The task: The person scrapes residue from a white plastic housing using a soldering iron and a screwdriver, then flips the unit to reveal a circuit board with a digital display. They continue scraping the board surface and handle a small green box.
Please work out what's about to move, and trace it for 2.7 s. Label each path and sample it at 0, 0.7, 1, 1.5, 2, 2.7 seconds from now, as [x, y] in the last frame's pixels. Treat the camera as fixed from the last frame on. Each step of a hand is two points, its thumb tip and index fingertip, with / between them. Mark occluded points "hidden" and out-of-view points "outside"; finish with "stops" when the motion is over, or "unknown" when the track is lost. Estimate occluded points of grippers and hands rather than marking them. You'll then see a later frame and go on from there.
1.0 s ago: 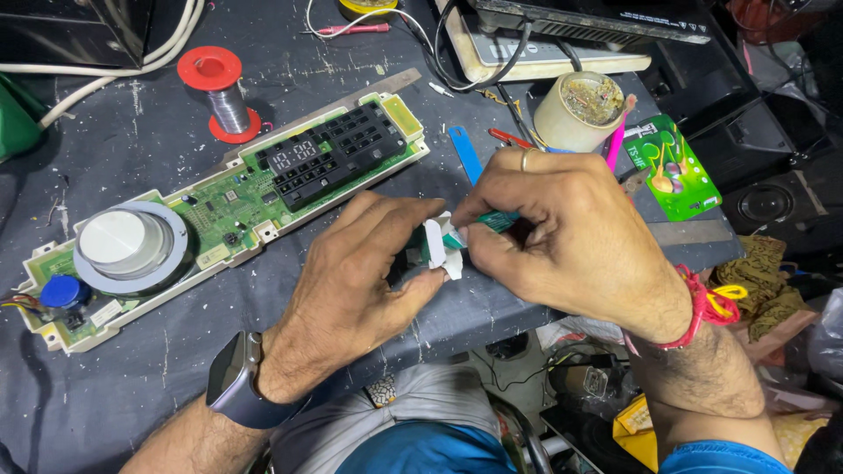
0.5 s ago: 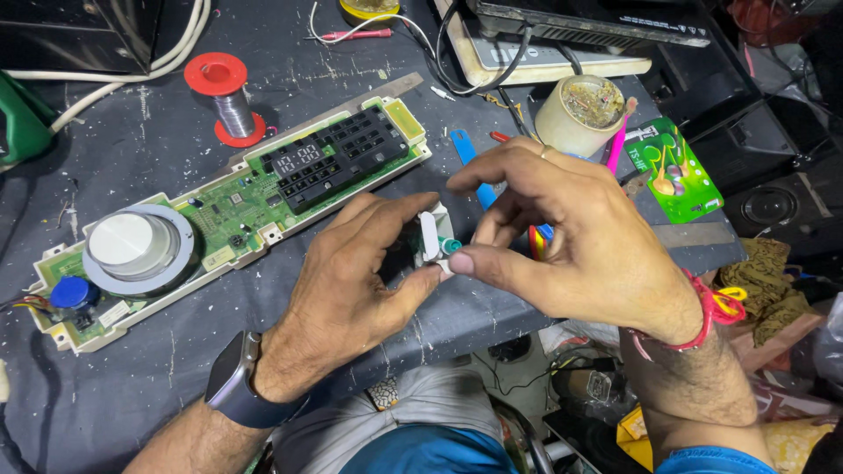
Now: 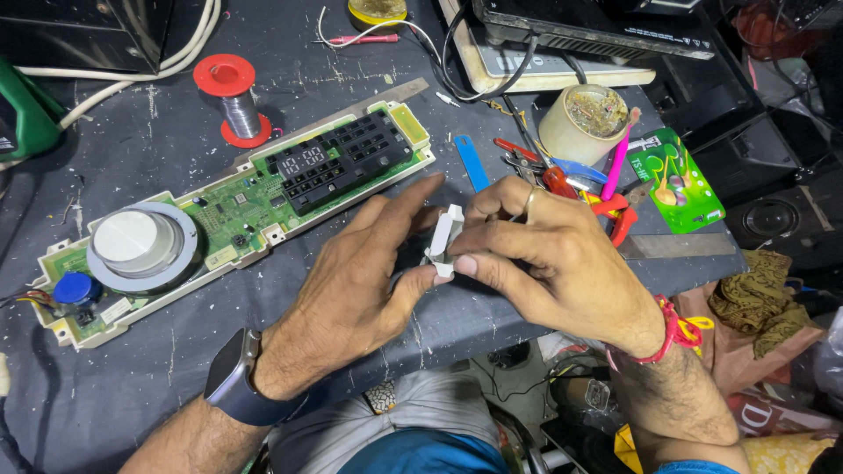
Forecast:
small green and white cardboard box: [439, 248] [439, 248] [448, 254] [439, 264] [454, 261] [453, 259]
left hand: [446, 276]/[430, 174] [431, 251]/[436, 178] [437, 252]/[453, 191] [435, 265]/[448, 235] [432, 282]/[442, 260] [433, 290]/[438, 272]
right hand: [465, 263]/[457, 243] [470, 255]/[476, 225] [481, 242]/[477, 214] [470, 250]/[468, 236] [473, 262]/[472, 249] [463, 286]/[468, 260]

